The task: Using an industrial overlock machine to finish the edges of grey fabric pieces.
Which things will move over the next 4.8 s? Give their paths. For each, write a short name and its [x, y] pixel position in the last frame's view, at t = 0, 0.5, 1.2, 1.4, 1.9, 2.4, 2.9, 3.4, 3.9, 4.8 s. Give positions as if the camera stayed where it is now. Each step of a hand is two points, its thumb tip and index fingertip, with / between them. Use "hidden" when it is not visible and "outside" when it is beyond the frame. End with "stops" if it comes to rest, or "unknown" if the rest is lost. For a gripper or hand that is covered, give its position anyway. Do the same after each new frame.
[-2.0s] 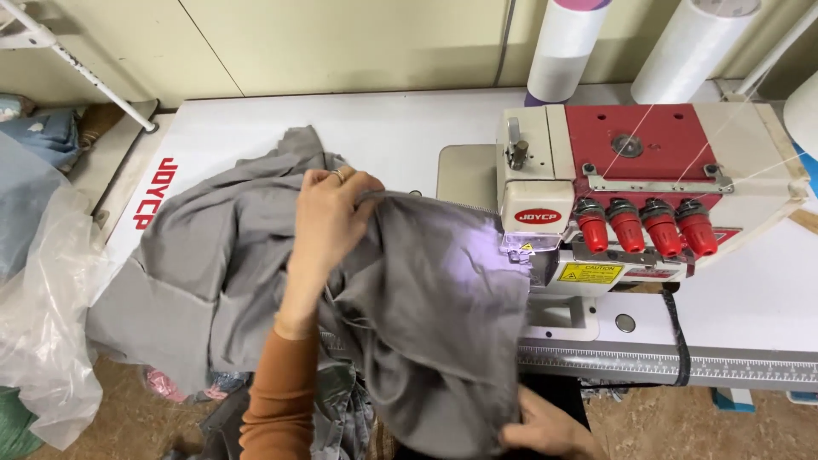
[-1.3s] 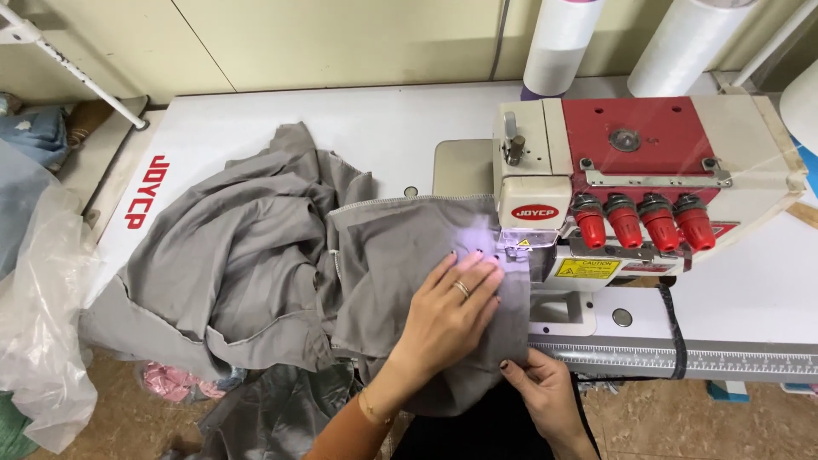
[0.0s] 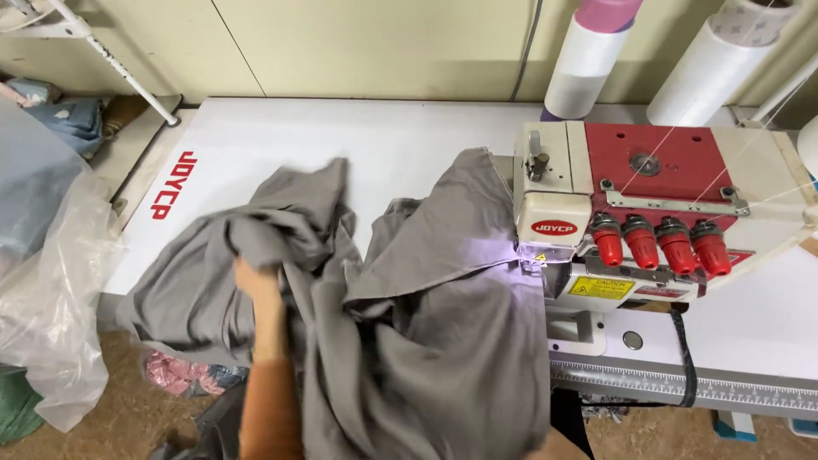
grey fabric piece: hidden hidden [433, 308] [439, 311] [450, 306] [448, 292] [436, 295] [436, 272] [440, 268] [405, 277]
grey fabric piece: [230, 268] [261, 106] [323, 122] stops
left hand: [267, 252]/[262, 247] [204, 32]/outside [402, 306]/[408, 287] [395, 269]/[395, 253] [449, 305]/[414, 252] [377, 310]/[379, 305] [423, 291]/[396, 255] [402, 312]/[417, 298] [429, 249]/[443, 221] [433, 271]/[425, 296]

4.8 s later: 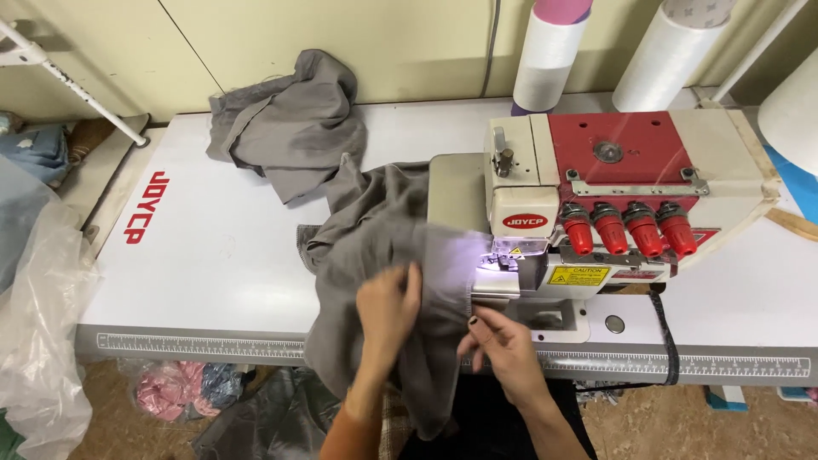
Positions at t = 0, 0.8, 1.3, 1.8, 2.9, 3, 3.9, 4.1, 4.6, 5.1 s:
grey fabric piece: [291, 126] [291, 126] [291, 126] [341, 193] [378, 301] [385, 297] [347, 308] [347, 313] [355, 321] [366, 330]
right hand: [471, 323]/[459, 309] [533, 326]/[520, 325] [517, 331]/[513, 328] [508, 336]/[505, 333] [465, 396]/[453, 366] [507, 376]/[475, 362] [400, 378]/[442, 302] [439, 322]/[430, 308] [462, 336]/[455, 342] [467, 333]/[476, 360]

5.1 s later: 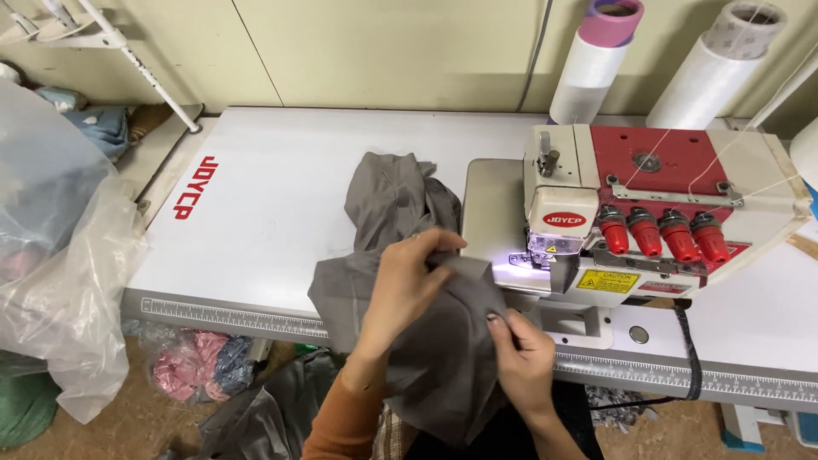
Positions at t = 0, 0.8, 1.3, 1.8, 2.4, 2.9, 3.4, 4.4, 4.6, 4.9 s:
grey fabric piece: [409, 294] [435, 270] [439, 271] [450, 272] [452, 262] [456, 251] [451, 231] [410, 243] [401, 245] [406, 257]
left hand: [441, 271]/[461, 247] [517, 246]/[514, 241] [513, 265]/[515, 235] [509, 204]/[499, 180] [417, 302]/[429, 292] [423, 234]/[434, 224] [414, 186]/[426, 169] [399, 217]/[410, 189] [479, 251]/[506, 238] [482, 284]/[507, 257]
right hand: [492, 318]/[499, 344] [517, 354]/[514, 345] [510, 371]/[504, 356] [516, 366]/[512, 353] [515, 384]/[502, 369] [515, 370]/[514, 353] [524, 339]/[526, 320] [440, 322]/[436, 304] [448, 319]/[455, 335] [466, 357]/[477, 376]

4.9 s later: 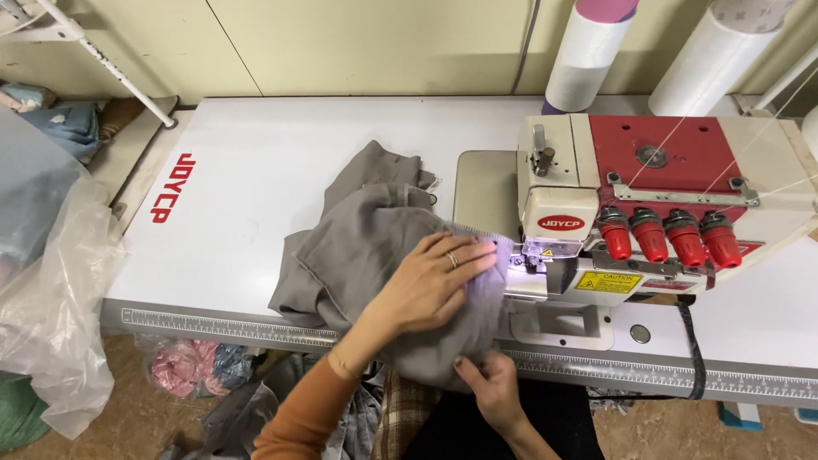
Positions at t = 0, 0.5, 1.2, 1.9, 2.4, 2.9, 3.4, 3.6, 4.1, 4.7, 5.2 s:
grey fabric piece: [390, 262] [404, 296] [413, 285] [438, 299] [442, 281] [436, 263] [427, 274] [430, 275] [438, 257] [431, 246] [415, 244]
left hand: [471, 290]/[497, 259] [516, 310]/[531, 281] [505, 233]/[509, 209] [380, 303]/[397, 286] [388, 245]/[399, 230] [377, 206]/[397, 186] [376, 291]/[384, 283] [377, 266]/[378, 258] [377, 197]/[375, 190] [426, 242]/[409, 202] [404, 268]/[415, 249]
right hand: [458, 360]/[470, 380] [519, 402]/[509, 384] [518, 358]/[515, 341] [510, 422]/[517, 435] [515, 393]/[522, 406] [508, 359]/[501, 359] [505, 382]/[501, 379] [513, 387]/[509, 388] [517, 375]/[512, 373] [511, 358]/[505, 368] [523, 335]/[553, 315]

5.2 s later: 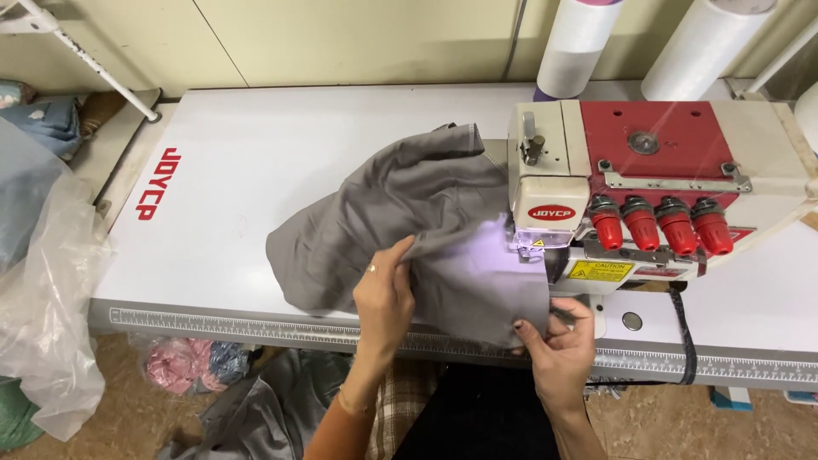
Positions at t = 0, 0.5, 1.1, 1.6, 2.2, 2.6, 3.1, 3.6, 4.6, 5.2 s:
grey fabric piece: [409, 236] [397, 220] [376, 252] [386, 278] [396, 278] [397, 265] [403, 253] [413, 250] [415, 243] [407, 231]
left hand: [398, 261]/[409, 241] [417, 235]/[429, 219] [447, 263]/[457, 245] [521, 319]/[518, 278] [513, 291]/[511, 272] [500, 252]/[496, 215] [495, 189]/[478, 162] [409, 297]/[406, 292] [503, 287]/[496, 260] [500, 223]/[493, 186]
right hand: [519, 325]/[549, 305] [517, 297]/[529, 272] [461, 323]/[456, 314] [488, 396]/[487, 383] [499, 390]/[499, 370] [502, 368]/[501, 350] [509, 327]/[523, 301] [503, 348]/[506, 337] [513, 327]/[518, 313] [510, 304]/[516, 281]

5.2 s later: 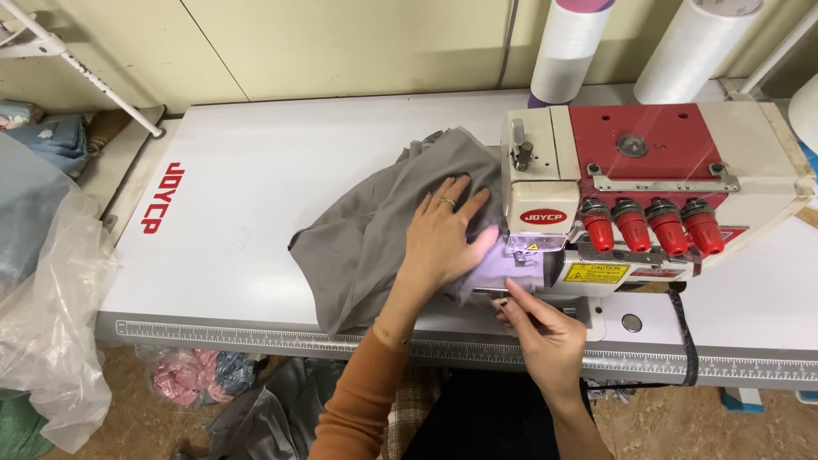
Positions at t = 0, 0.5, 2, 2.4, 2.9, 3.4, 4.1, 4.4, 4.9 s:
grey fabric piece: [403, 236] [397, 234] [391, 281] [399, 292] [414, 302] [425, 294] [433, 285] [432, 286] [428, 281]
left hand: [494, 227]/[487, 191] [393, 273]/[390, 280] [504, 295]/[513, 273] [508, 292]/[515, 271] [494, 253]/[494, 216] [459, 329]/[430, 302] [421, 239]/[414, 241] [426, 196]/[414, 201] [457, 326]/[416, 278]
right hand: [506, 306]/[511, 283] [448, 333]/[447, 304] [488, 370]/[481, 348] [520, 368]/[511, 344] [506, 363]/[496, 351] [509, 366]/[496, 352] [507, 354]/[496, 341] [506, 338]/[492, 333] [510, 329]/[493, 333]

